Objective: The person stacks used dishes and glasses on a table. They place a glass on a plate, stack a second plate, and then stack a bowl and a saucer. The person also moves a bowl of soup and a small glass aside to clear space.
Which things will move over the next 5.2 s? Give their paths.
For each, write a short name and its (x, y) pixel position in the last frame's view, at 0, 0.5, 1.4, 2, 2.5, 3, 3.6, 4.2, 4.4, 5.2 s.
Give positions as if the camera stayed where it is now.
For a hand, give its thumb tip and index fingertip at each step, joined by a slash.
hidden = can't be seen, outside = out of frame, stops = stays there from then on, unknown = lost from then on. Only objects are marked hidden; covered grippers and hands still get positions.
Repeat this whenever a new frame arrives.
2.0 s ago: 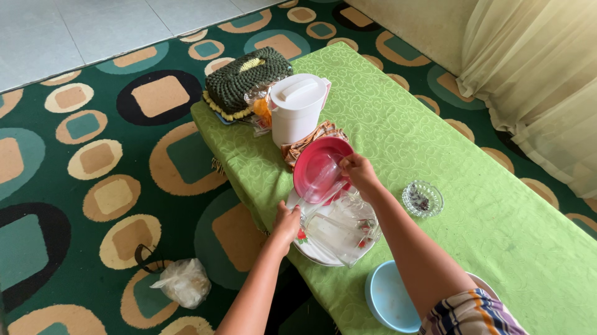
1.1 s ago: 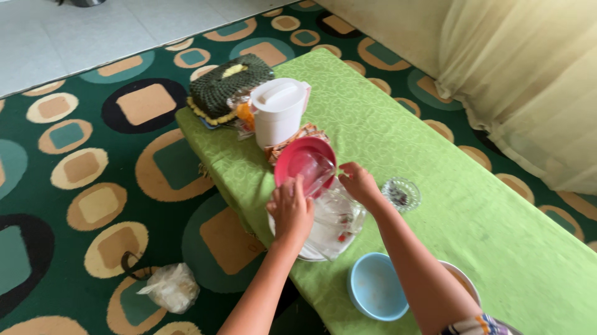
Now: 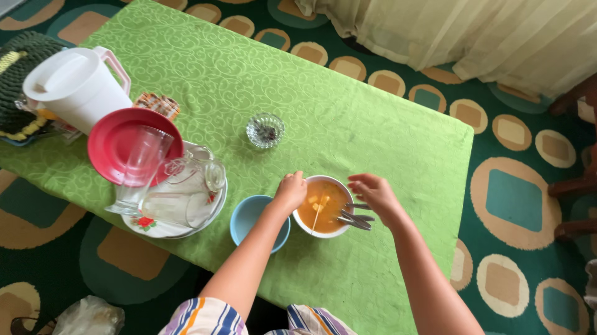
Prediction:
white soup bowl with spoons: (323, 206) (324, 206) (319, 188) (264, 213) (257, 228) (255, 230) (256, 226) (282, 212) (309, 205) (389, 193)
light blue bowl: (256, 221) (256, 221) (256, 221) (256, 221) hidden hidden hidden hidden hidden (369, 216)
left hand: (304, 180)/(301, 178) (307, 182)/(303, 180) (287, 148)/(292, 175) (223, 188)/(240, 201) (218, 210)/(234, 220) (218, 214)/(233, 221) (210, 227)/(236, 220) (237, 204)/(261, 203) (266, 190)/(286, 192) (346, 165)/(363, 174)
right hand: (356, 182)/(350, 180) (357, 245)/(361, 224) (360, 208)/(355, 183) (314, 210)/(305, 191) (301, 217)/(294, 208) (302, 227)/(294, 206) (286, 239)/(282, 209) (312, 230)/(307, 203) (336, 227)/(332, 199) (409, 215)/(412, 196)

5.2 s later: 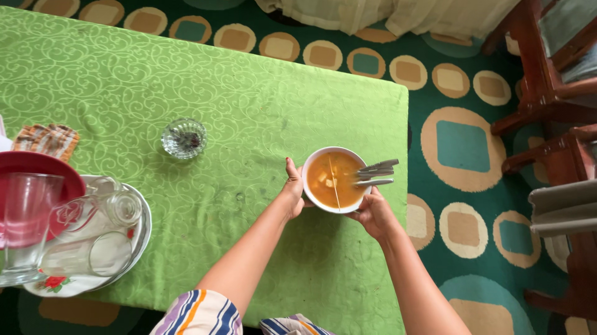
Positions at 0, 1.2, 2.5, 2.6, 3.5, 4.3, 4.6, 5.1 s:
red plastic bowl: (33, 195) (33, 195) (48, 198) (56, 197) (62, 203) (207, 166) (220, 169) (225, 172)
tall footed glass: (28, 226) (28, 226) (57, 220) (63, 221) (65, 229) (211, 192) (227, 193) (230, 194)
plain clear glass: (89, 254) (89, 254) (120, 256) (127, 254) (128, 260) (255, 234) (271, 233) (271, 233)
clear glass mug: (103, 207) (103, 207) (134, 207) (139, 206) (135, 214) (265, 192) (278, 193) (279, 196)
stack of white floral plates: (82, 240) (82, 240) (114, 246) (119, 245) (118, 251) (243, 224) (257, 222) (259, 222)
left hand: (286, 159)/(310, 162) (289, 156)/(286, 160) (39, 226)/(61, 220) (48, 225)/(71, 224) (54, 233)/(75, 233) (192, 191)/(202, 192) (207, 193)/(216, 195) (217, 199)/(220, 199)
right hand: (360, 198)/(362, 176) (362, 218)/(361, 210) (170, 211)/(154, 216) (164, 215)/(153, 214) (165, 206)/(151, 217) (299, 193)/(282, 194) (312, 191)/(294, 197) (311, 193)/(297, 194)

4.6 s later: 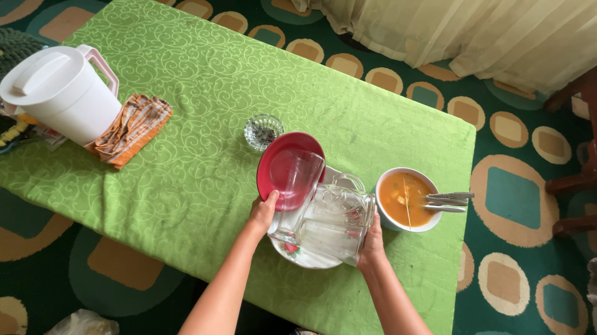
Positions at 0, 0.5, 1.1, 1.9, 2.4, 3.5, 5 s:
red plastic bowl: (290, 170) (292, 174) (294, 171) (293, 182) (280, 189) (282, 203) (276, 194)
tall footed glass: (298, 194) (300, 195) (302, 197) (296, 198) (292, 197) (305, 187) (313, 175)
left hand: (275, 190)/(278, 194) (280, 198)/(279, 199) (271, 195)/(268, 175) (277, 204)/(271, 185) (258, 203)/(246, 184) (261, 210)/(250, 188) (316, 194)/(293, 168)
right hand: (377, 209)/(355, 211) (376, 211)/(359, 210) (375, 214)/(374, 205) (302, 162)/(308, 166) (312, 160)/(311, 162) (335, 151)/(328, 154) (350, 252)/(344, 256)

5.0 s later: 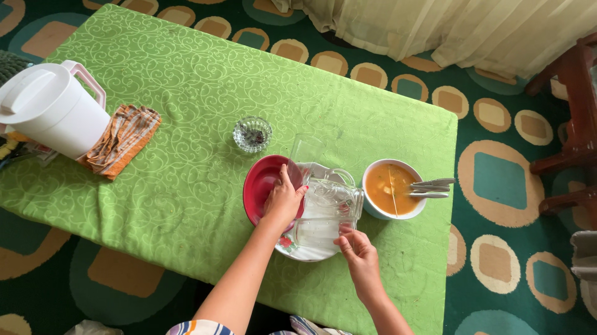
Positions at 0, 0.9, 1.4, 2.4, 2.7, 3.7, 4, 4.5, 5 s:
red plastic bowl: (267, 189) (269, 208) (273, 208) (274, 201) (272, 202) (274, 210) stops
tall footed glass: (300, 167) (297, 174) (293, 175) (286, 180) (280, 186) (283, 184) (282, 184) (284, 182) (286, 180)
clear glass mug: (334, 197) (334, 197) (334, 197) (334, 197) (334, 197) (321, 192) stops
left hand: (306, 187)/(282, 164) (300, 189)/(281, 172) (256, 192)/(244, 188) (265, 159)/(268, 164) (247, 149)/(263, 159) (285, 152)/(253, 133) (285, 149)/(248, 125) (287, 148)/(253, 125) (294, 144)/(265, 124)
right hand: (341, 238)/(336, 243) (363, 213)/(370, 221) (277, 148)/(315, 118) (287, 151)/(287, 134) (276, 152)/(270, 138) (326, 219)/(312, 169) (324, 217)/(313, 170) (329, 215)/(306, 171) (333, 216)/(299, 179)

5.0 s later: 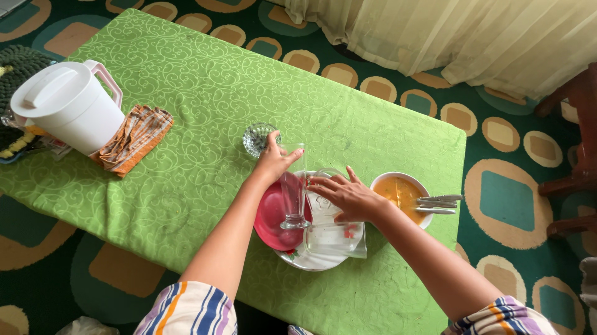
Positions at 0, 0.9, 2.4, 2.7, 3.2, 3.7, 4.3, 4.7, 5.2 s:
red plastic bowl: (282, 215) (282, 215) (282, 215) (282, 215) (282, 215) (282, 215) (286, 203) stops
plain clear glass: (336, 239) (340, 236) (314, 247) (316, 244) (311, 247) stops
left hand: (303, 151)/(275, 131) (296, 161)/(262, 148) (281, 177)/(267, 147) (284, 165)/(262, 147) (295, 164)/(272, 150) (299, 153)/(273, 143) (292, 220)/(281, 174) (296, 217)/(280, 189) (303, 211)/(276, 190)
right hand: (339, 226)/(307, 186) (354, 234)/(352, 239) (318, 289)/(321, 282) (316, 279)/(319, 265) (296, 259)/(297, 251) (274, 172)/(297, 139) (296, 151)/(317, 155) (301, 153)/(303, 148) (284, 149)/(300, 140)

